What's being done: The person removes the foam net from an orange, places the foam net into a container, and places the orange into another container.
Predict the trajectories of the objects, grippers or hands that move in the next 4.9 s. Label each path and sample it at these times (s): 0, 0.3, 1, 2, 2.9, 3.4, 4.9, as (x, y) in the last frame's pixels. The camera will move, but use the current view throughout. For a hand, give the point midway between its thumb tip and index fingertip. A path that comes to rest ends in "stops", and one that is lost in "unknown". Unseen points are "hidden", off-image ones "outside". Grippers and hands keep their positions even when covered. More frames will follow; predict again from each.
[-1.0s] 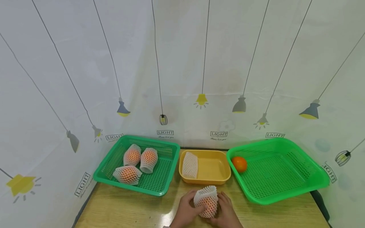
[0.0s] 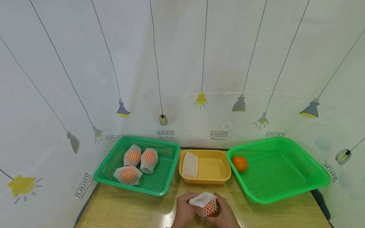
orange: (209, 208) (209, 209) (207, 208) (205, 207) (205, 207) (205, 207) (218, 193)
white foam net: (204, 203) (205, 204) (197, 190) (199, 172) (201, 163) (200, 166) (196, 165)
left hand: (203, 194) (203, 194) (196, 181) (197, 164) (199, 156) (196, 161) (212, 162)
right hand: (206, 201) (205, 202) (204, 201) (203, 200) (202, 200) (202, 200) (216, 186)

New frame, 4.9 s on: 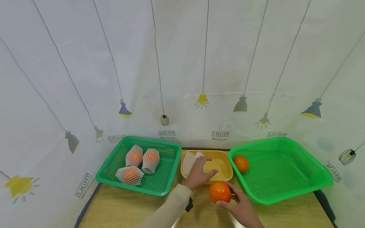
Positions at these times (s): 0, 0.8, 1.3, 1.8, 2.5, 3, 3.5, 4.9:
orange: (220, 193) (245, 166) (254, 158) (260, 155) (258, 159) stops
left hand: (213, 162) (246, 190) (257, 199) (258, 196) stops
right hand: (218, 186) (242, 160) (250, 154) (255, 152) (254, 157) (251, 158) (251, 158) (253, 155)

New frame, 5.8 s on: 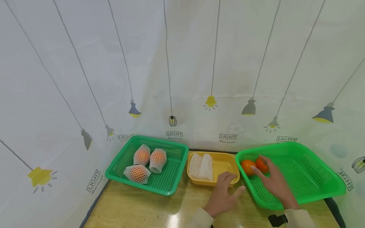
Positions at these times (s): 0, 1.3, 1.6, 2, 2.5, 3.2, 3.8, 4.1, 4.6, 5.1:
orange: (158, 158) (158, 158) (158, 158) (159, 157) (159, 157) (161, 155) (162, 149) (167, 154) (186, 170) (202, 191)
white foam net: (157, 161) (157, 161) (157, 161) (158, 161) (159, 160) (162, 159) (164, 152) (169, 156) (187, 173) (203, 194)
left hand: (239, 177) (171, 146) (167, 146) (166, 154) (164, 154) (167, 152) (167, 145) (171, 150) (186, 165) (201, 186)
right hand: (252, 158) (185, 195) (174, 192) (167, 192) (167, 189) (167, 189) (167, 189) (176, 186) (203, 171) (209, 179)

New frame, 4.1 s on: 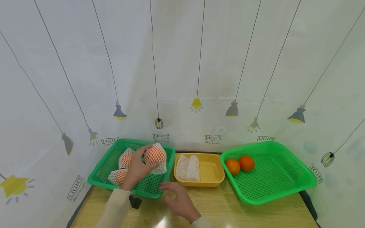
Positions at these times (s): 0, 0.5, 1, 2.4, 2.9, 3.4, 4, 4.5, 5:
orange: (154, 156) (173, 171) (189, 191) (194, 204) (194, 205) (194, 210) (193, 211) stops
white foam net: (156, 158) (174, 174) (189, 194) (193, 205) (194, 205) (193, 207) (193, 208) stops
left hand: (158, 152) (173, 166) (188, 186) (192, 195) (192, 195) (191, 197) (191, 196) (195, 197) (194, 197)
right hand: (163, 187) (190, 172) (196, 179) (194, 196) (195, 194) (194, 196) (191, 196) stops

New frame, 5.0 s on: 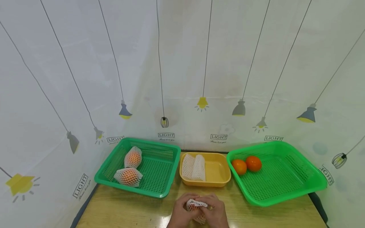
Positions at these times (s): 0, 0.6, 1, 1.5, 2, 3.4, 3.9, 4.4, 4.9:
white foam net: (197, 208) (198, 208) (199, 208) (198, 208) (199, 206) (197, 194) (198, 175) (208, 162) (209, 166)
left hand: (200, 197) (201, 198) (200, 196) (200, 198) (198, 195) (196, 184) (195, 166) (205, 156) (206, 157)

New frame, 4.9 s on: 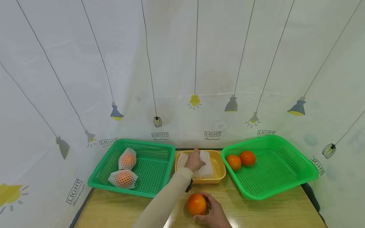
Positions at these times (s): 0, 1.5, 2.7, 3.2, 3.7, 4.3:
orange: (197, 205) (203, 197) (235, 160) (249, 147) (262, 145) (261, 152)
left hand: (201, 155) (202, 157) (243, 190) (248, 192) stops
right hand: (196, 199) (202, 191) (232, 156) (247, 143) (258, 142) (259, 150)

